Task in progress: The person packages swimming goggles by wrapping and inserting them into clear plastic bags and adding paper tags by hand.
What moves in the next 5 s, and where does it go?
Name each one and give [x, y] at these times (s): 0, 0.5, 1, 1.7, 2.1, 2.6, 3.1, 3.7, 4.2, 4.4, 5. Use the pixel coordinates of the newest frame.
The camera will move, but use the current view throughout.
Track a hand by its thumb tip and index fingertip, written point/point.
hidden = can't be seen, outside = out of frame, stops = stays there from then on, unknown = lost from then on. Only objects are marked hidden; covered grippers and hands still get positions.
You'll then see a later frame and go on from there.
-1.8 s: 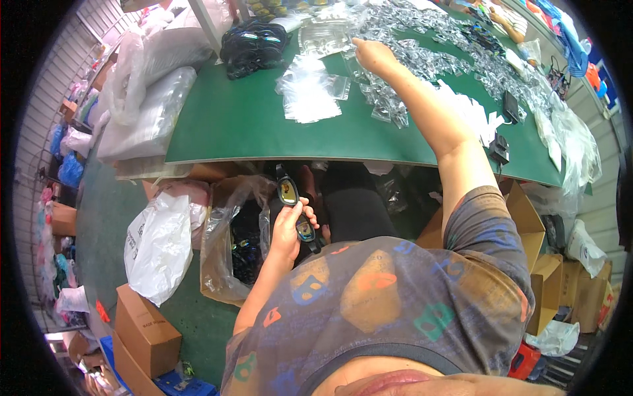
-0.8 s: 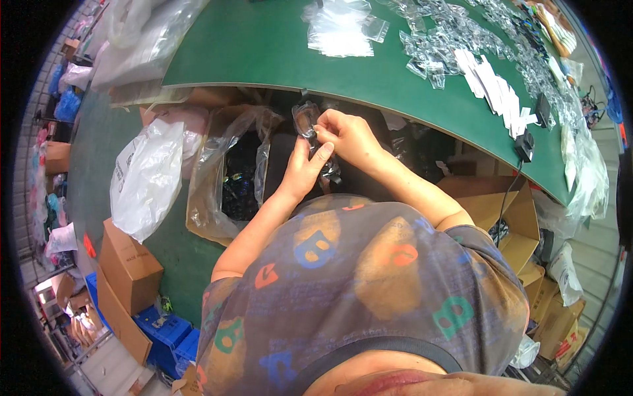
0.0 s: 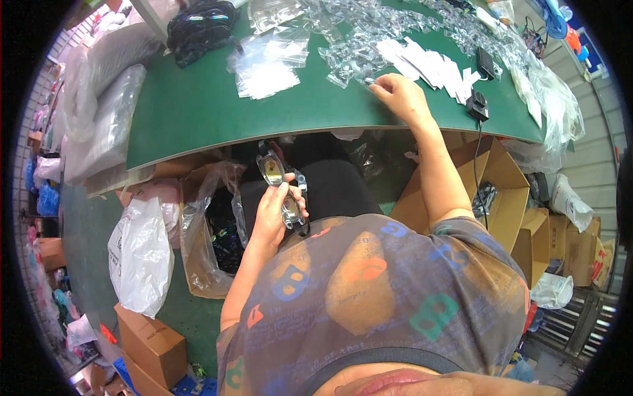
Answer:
black swimming goggles with mirrored lenses: [281, 190] [302, 173] [295, 181] [295, 184] [297, 182] [277, 183] [284, 181] [250, 189] [277, 164] [278, 165] [279, 176]
clear plastic lens cover: [277, 181] [294, 162] [291, 172] [291, 173] [292, 169] [268, 170] hidden hidden hidden hidden hidden
small clear accessory packet: [368, 81] [303, 171] [293, 177] [293, 178] [294, 174] [275, 178] hidden hidden hidden hidden hidden
white paper tag: hidden hidden [453, 79] [414, 57] [318, 124] [291, 170] [283, 175] [245, 181] [278, 171] [279, 174] [281, 184]
left hand: [284, 184]/[294, 177] [310, 183]/[309, 172] [297, 181]/[305, 166] [297, 182]/[304, 170] [300, 181]/[306, 169] [276, 180]/[286, 169] [289, 182]/[291, 171] [250, 187]/[259, 170] [283, 175]/[291, 161] [278, 172]/[294, 164] [286, 181]/[295, 171]
right hand: [371, 90]/[378, 88] [315, 181]/[321, 177] [449, 79]/[461, 80] [426, 68]/[426, 67] [334, 131]/[324, 128] [298, 174]/[294, 172] [287, 173]/[293, 175] [314, 144]/[306, 152] [260, 131]/[259, 112] [262, 133]/[259, 110] [260, 140]/[261, 139]

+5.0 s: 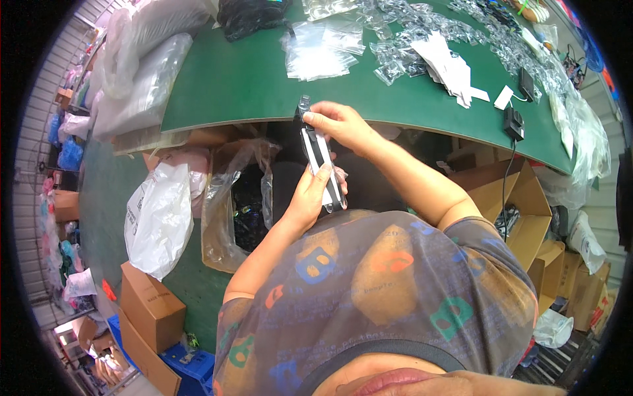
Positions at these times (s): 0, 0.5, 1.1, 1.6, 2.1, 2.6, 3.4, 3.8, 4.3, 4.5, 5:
black swimming goggles with mirrored lenses: [319, 158] [327, 201] [329, 211] [371, 183] [372, 181] [366, 180] [369, 174] [352, 166] [328, 168] [327, 169] [332, 156]
white paper tag: [319, 166] [319, 209] [329, 213] hidden hidden hidden hidden hidden hidden hidden hidden
clear plastic zip bag: hidden hidden hidden [356, 31] [369, 38] [369, 45] [326, 185] [304, 185] [323, 197] [325, 198] [313, 181]
left hand: [326, 164]/[335, 157] [321, 181]/[346, 190] [338, 192]/[348, 199] [339, 76]/[343, 68] [358, 35]/[352, 17] [375, 50]/[366, 43] [296, 165]/[301, 161] [289, 186]/[288, 174] [312, 193]/[313, 183] [315, 191]/[318, 186] [315, 188]/[307, 190]
right hand: [307, 121]/[307, 120] [342, 180]/[318, 169] [355, 210]/[327, 190] [379, 196]/[378, 182] [378, 194]/[379, 179] [374, 191]/[373, 175] [373, 189]/[378, 175] [344, 194]/[348, 168] [327, 187]/[325, 166] [327, 189]/[325, 167] [325, 186]/[324, 174]

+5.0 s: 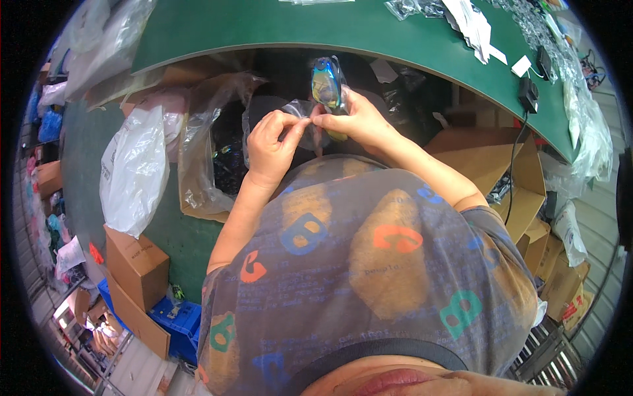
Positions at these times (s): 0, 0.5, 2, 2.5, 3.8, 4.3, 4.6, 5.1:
black swimming goggles with mirrored lenses: [327, 87] [319, 94] [324, 112] [319, 114] [312, 115] [306, 103] [304, 123] [297, 116]
clear plastic zip bag: [302, 115] [311, 123] [300, 105] [299, 90] [296, 93] [293, 86] [289, 105] [287, 108]
left hand: [304, 123]/[294, 126] [306, 126]/[304, 123] [286, 101]/[287, 95] [305, 115]/[303, 111] [300, 127]/[296, 123] [306, 132]/[302, 126] [303, 114]/[305, 102] [285, 108]/[307, 107]
right hand: [316, 122]/[315, 108] [316, 127]/[313, 104] [327, 135]/[333, 109] [323, 126]/[328, 113] [312, 111]/[306, 113] [310, 125]/[303, 107] [303, 139]/[295, 126] [318, 141]/[307, 122]

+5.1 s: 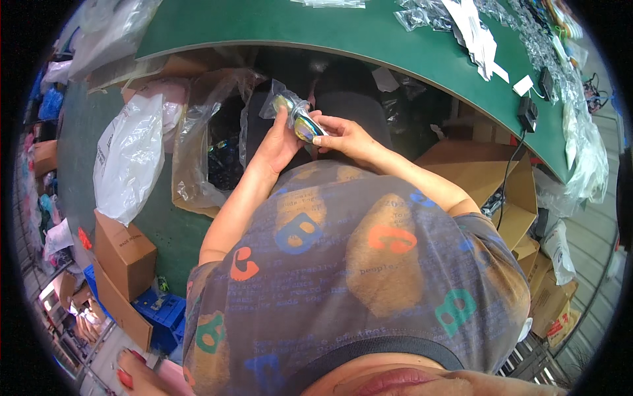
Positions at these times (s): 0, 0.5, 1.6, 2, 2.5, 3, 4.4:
black swimming goggles with mirrored lenses: [297, 118] [296, 115] [307, 123] [307, 120] [325, 160] [330, 156] [344, 146]
clear plastic zip bag: [288, 109] [289, 106] [305, 116] [307, 120] [323, 161] [330, 155] [344, 140]
left hand: [285, 108]/[307, 110] [296, 111]/[311, 116] [312, 138]/[308, 131] [305, 136]/[298, 135] [310, 159]/[302, 157] [329, 143]/[331, 136] [335, 141]/[335, 137]
right hand: [315, 144]/[306, 124] [314, 142]/[305, 115] [314, 118]/[314, 119] [315, 138]/[317, 133] [323, 123]/[312, 149] [332, 119]/[319, 138] [357, 138]/[356, 130]

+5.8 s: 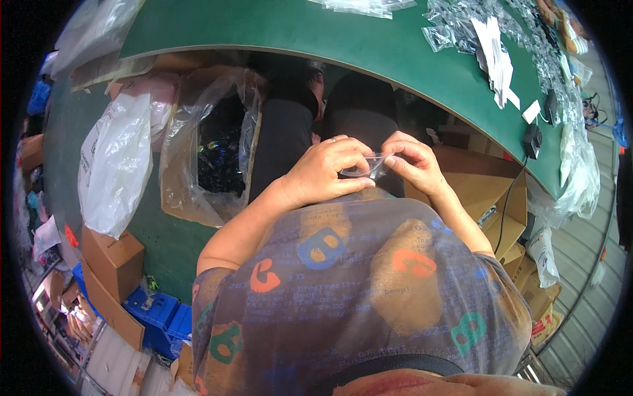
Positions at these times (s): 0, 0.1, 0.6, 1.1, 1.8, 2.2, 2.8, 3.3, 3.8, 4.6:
black swimming goggles with mirrored lenses: [362, 169] [362, 167] [360, 163] [358, 162] [358, 165] [356, 163] [356, 164] [360, 171] [356, 172] [347, 178]
clear plastic zip bag: [366, 166] [366, 164] [364, 161] [358, 160] [358, 164] [357, 163] [356, 164] [361, 168] [354, 167] [348, 174]
left hand: [368, 185]/[360, 173] [367, 182]/[358, 170] [362, 175]/[358, 162] [359, 171]/[353, 123] [365, 172]/[356, 119] [364, 169]/[358, 116] [360, 167]/[356, 113] [349, 157]/[344, 152] [339, 159]/[337, 154] [341, 164]/[336, 159]
right hand: [387, 164]/[385, 156] [388, 160]/[385, 155] [382, 155]/[381, 152] [375, 153]/[373, 148] [372, 155]/[371, 148] [372, 159]/[370, 152] [367, 162]/[367, 156] [363, 155]/[363, 149] [363, 162]/[361, 157] [356, 168]/[354, 161]

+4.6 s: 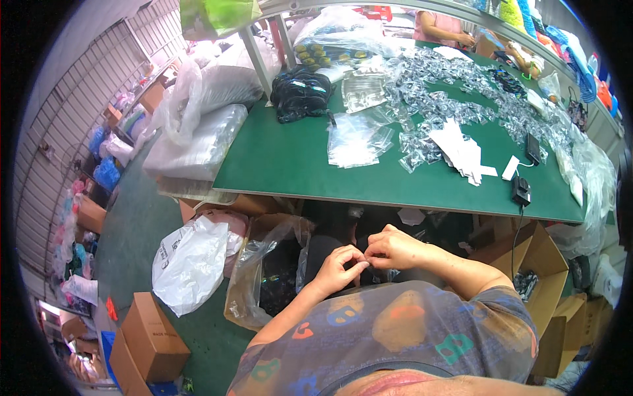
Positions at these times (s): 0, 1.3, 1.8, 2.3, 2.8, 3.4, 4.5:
black swimming goggles with mirrored lenses: [370, 274] [549, 273] hidden hidden hidden hidden hidden
clear plastic zip bag: [370, 271] [554, 268] hidden hidden hidden hidden hidden
black swimming goggles with mirrored lenses: hidden [302, 105] [300, 101] [338, 184] [312, 245] [327, 244] [347, 246]
clear plastic lens cover: hidden hidden hidden hidden [385, 98] [385, 116] hidden
left hand: [365, 266]/[361, 263] [305, 124]/[308, 120] [298, 111]/[298, 106] [307, 191]/[312, 178] [306, 247]/[314, 248] [320, 238]/[330, 241] [342, 260]/[339, 252]
right hand: [373, 264]/[372, 261] [573, 274]/[575, 287] [529, 206]/[531, 205] [339, 214]/[332, 196] [393, 98]/[400, 97] [393, 109]/[391, 106] [348, 248]/[351, 232]

